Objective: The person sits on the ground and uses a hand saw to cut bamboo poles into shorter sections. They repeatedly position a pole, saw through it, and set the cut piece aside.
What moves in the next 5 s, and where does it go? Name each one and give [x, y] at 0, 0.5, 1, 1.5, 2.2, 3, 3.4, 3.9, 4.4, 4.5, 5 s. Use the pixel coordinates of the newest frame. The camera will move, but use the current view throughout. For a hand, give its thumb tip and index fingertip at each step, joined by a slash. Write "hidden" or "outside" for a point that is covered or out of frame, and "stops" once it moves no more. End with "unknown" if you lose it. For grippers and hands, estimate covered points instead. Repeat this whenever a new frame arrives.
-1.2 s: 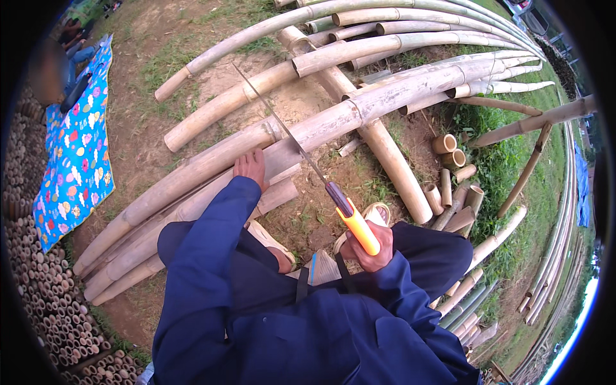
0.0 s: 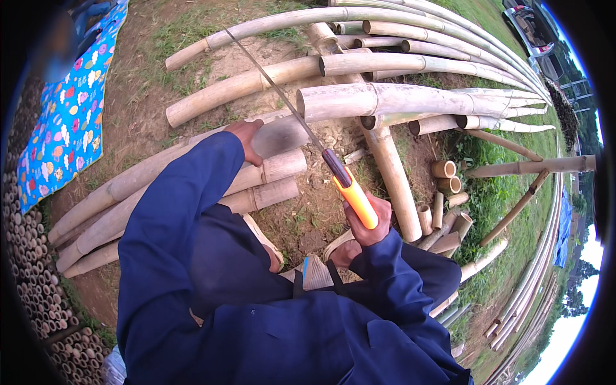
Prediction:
hand saw with orange handle: [322, 151] [321, 149] [341, 181] [510, 271] [454, 273] hidden hidden hidden hidden hidden hidden
greyish bamboo section: [159, 193] [158, 192] [153, 198] [233, 191] [230, 179] [137, 257] [137, 257] [142, 239] [144, 226] [142, 213] [153, 139]
left hand: [257, 162]/[257, 129] [255, 159]/[258, 129] [258, 173]/[262, 144] [259, 194]/[259, 155] [261, 205]/[261, 170] [186, 230]/[170, 205] [150, 236]/[161, 236] [138, 230]/[155, 235] [130, 223]/[142, 218] [122, 214]/[135, 209] [108, 179]/[115, 185]
right hand: [345, 203]/[350, 203] [336, 198]/[341, 199] [349, 233]/[352, 229] [459, 299]/[463, 294] [416, 276]/[418, 278] [469, 201]/[467, 195] [342, 159]/[346, 155] [320, 162]/[324, 169] [333, 166]/[339, 176] [333, 166]/[339, 177] [284, 84]/[291, 96]

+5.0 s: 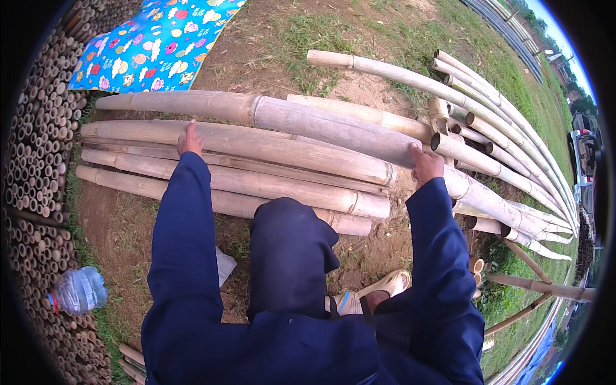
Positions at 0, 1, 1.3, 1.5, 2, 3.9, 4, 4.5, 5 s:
pale tan bamboo section: [231, 180] [231, 180] [226, 182] [229, 180] [227, 181] [300, 135] stops
left hand: [195, 119]/[192, 128] [209, 193]/[208, 196] [210, 184]/[210, 193] [210, 174]/[214, 192] [204, 172]/[210, 174] [267, 206]/[260, 189] [257, 201]/[251, 188] [318, 219]/[318, 207] [405, 180]/[421, 139]
right hand: [413, 145]/[412, 156] [394, 205]/[389, 211] [389, 198]/[390, 210] [394, 202]/[396, 212] [413, 212]/[407, 217] [376, 221]/[378, 223] [384, 214]/[384, 217] [427, 212]/[421, 206] [462, 256]/[465, 248]

